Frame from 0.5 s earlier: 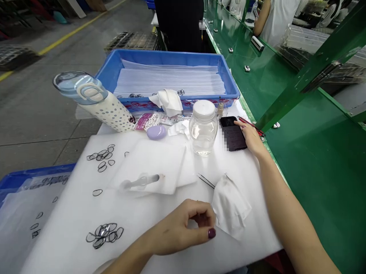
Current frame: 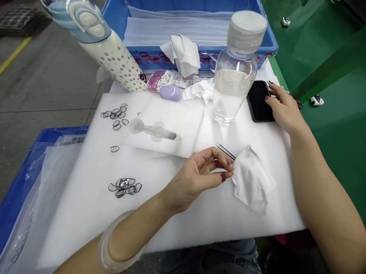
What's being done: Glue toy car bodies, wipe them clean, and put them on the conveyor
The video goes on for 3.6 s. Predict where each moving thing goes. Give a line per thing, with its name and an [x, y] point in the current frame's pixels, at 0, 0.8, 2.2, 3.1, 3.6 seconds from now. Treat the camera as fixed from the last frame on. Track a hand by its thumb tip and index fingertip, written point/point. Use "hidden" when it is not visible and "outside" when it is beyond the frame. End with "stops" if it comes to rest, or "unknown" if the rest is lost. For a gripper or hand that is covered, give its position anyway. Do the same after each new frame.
left hand: [231, 177]/[224, 168] [232, 178]/[226, 171] [235, 178]/[234, 180] stops
right hand: [266, 99]/[265, 85] [267, 97]/[264, 89] [270, 98]/[266, 89] [274, 98]/[269, 93] [271, 96]/[269, 93]

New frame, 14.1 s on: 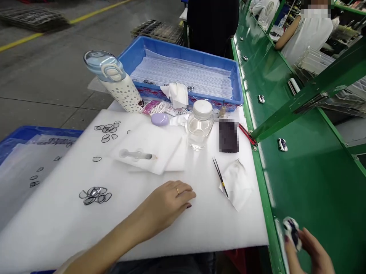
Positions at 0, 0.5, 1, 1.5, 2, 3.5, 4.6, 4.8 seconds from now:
white and black toy car: hidden [182, 207] [167, 209] [174, 215] [176, 214] [177, 213] [177, 215] [174, 217]
white and black toy car: [282, 145] [282, 145] [282, 145] [286, 154] [287, 156] [251, 170] stops
left hand: [188, 196]/[195, 195] [171, 210]/[185, 199] [164, 213]/[171, 197] [157, 236]/[175, 215] [162, 227]/[180, 207] [167, 224]/[181, 203] [168, 223]/[180, 203] [169, 226]/[178, 206]

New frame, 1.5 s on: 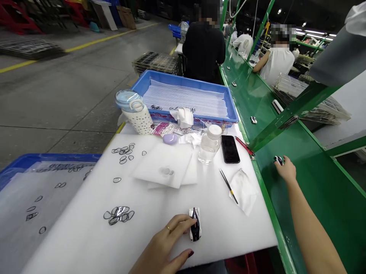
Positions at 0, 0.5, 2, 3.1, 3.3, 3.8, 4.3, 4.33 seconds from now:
white and black toy car: [195, 224] [195, 224] [195, 224] [196, 225] [194, 227] [190, 232] [187, 250] [187, 246]
white and black toy car: [278, 161] [280, 162] [252, 177] stops
clear plastic glue syringe: [166, 171] [166, 171] [166, 171] [166, 171] [166, 171] [164, 177] [214, 241] [214, 246]
left hand: [181, 247]/[197, 223] [183, 239]/[199, 216] [186, 237]/[199, 213] [187, 236]/[199, 212] [189, 237]/[197, 215] [184, 240]/[193, 218] [181, 258]/[189, 238] [181, 258]/[189, 238]
right hand: [276, 161]/[283, 157] [276, 164]/[283, 158] [235, 143]/[235, 140] [237, 149]/[239, 142] [189, 179]/[188, 160] [167, 179]/[170, 177] [214, 231]/[209, 225] [220, 237]/[214, 234]

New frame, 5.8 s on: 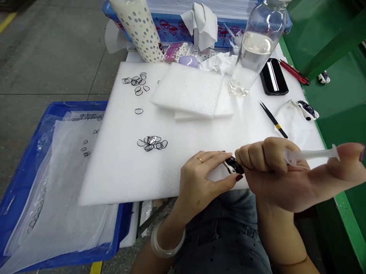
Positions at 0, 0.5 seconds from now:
right hand: [354, 130]/[283, 170] [340, 135]/[288, 176]

